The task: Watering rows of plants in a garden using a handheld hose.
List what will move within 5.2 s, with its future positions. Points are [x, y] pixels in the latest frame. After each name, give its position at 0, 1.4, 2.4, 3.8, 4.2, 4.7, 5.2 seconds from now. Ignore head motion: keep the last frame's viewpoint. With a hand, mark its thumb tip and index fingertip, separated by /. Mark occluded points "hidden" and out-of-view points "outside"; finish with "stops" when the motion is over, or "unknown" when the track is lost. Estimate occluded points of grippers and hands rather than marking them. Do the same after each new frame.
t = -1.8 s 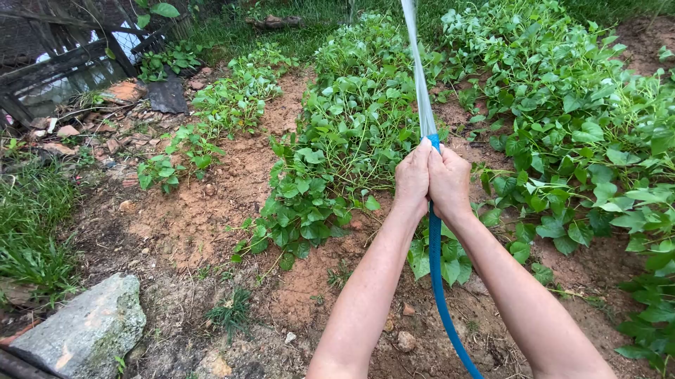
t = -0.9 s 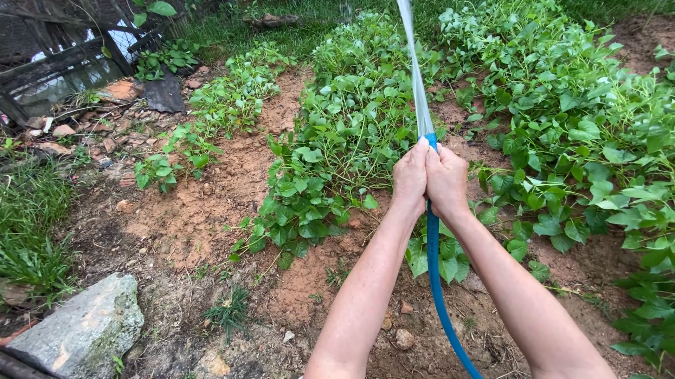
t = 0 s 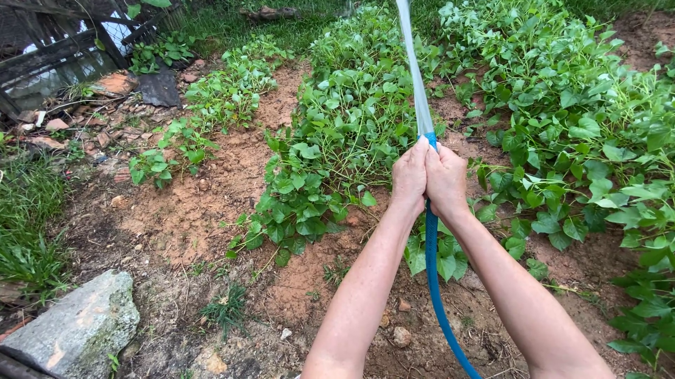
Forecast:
left hand: [420, 139]/[434, 146] [420, 139]/[435, 146] [406, 140]/[420, 146] [402, 144]/[417, 151] stops
right hand: [427, 146]/[418, 157] [427, 146]/[419, 159] [415, 147]/[409, 162] [408, 149]/[403, 161] stops

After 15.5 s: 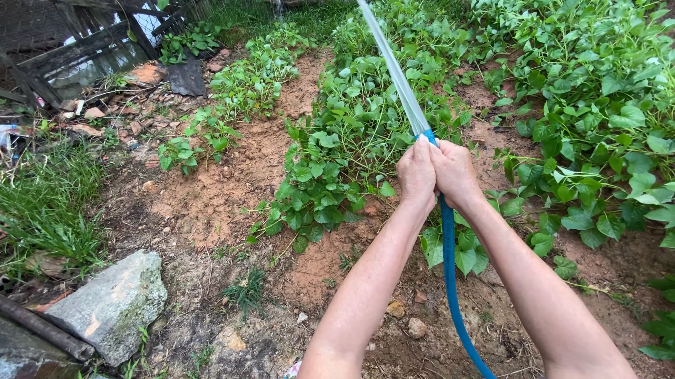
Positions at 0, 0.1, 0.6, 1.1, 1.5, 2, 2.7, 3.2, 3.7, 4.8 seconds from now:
blue garden hose: [449, 258] [448, 258] [451, 258] [417, 245] [396, 249] [370, 230] [364, 227] stops
left hand: [421, 138]/[435, 146] [421, 137]/[436, 145] [424, 134]/[431, 136] [324, 112]/[343, 111] [298, 115]/[310, 117] [275, 122]/[289, 122] [274, 126]/[290, 129] [272, 127]/[285, 129] [273, 128]/[288, 129] [277, 129]/[291, 129]
right hand: [426, 142]/[420, 159] [426, 142]/[421, 160] [426, 139]/[425, 153] [429, 168]/[427, 168] [381, 217]/[371, 226] [375, 232]/[375, 248] stops

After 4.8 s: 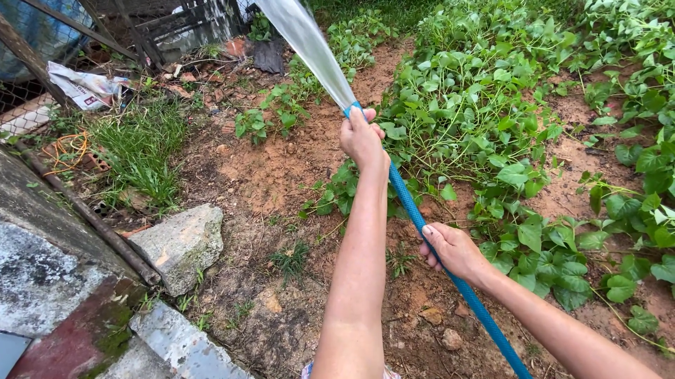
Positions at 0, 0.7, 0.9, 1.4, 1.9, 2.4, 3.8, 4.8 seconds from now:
blue garden hose: [419, 222] [419, 223] [419, 222] [419, 224] [418, 224] [422, 220] [450, 284] [430, 310]
left hand: [353, 108]/[365, 110] [354, 107]/[369, 110] [356, 107]/[369, 111] [355, 108]/[367, 111] [361, 107]/[373, 111] [369, 100]/[385, 108] [453, 158]/[462, 172] [471, 180]/[479, 189]
right hand: [426, 230]/[422, 244] [425, 230]/[424, 246] [425, 231]/[424, 246] [424, 230]/[422, 244] [423, 231]/[420, 244] [427, 229]/[426, 244] [472, 186]/[456, 194] [474, 193]/[470, 198]

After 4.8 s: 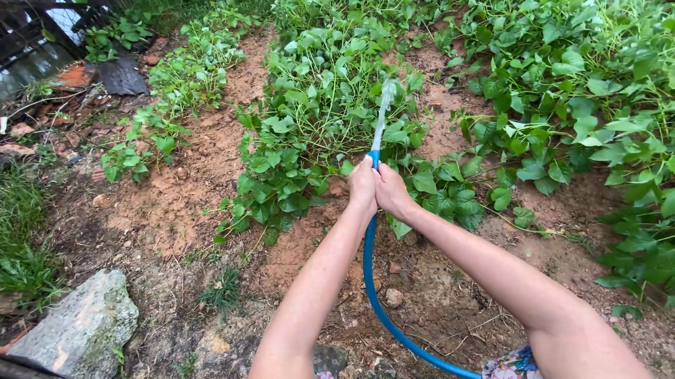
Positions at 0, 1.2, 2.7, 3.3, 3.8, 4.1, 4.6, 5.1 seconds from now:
blue garden hose: [370, 292] [428, 300] [404, 285] [396, 284] [401, 286] [416, 275] [445, 284] [448, 278]
left hand: [367, 157]/[376, 163] [487, 223]/[474, 223] [390, 147]/[410, 150] [431, 142]/[433, 137] [434, 145]/[421, 142] [478, 144]/[449, 124] [539, 169]/[501, 133] [536, 163]/[510, 135]
right hand: [370, 169]/[370, 174] [500, 135]/[489, 148] [399, 143]/[398, 159] [433, 141]/[426, 152] [434, 147]/[428, 158] [466, 114]/[458, 135] [537, 83]/[527, 98] [547, 81]/[534, 100]

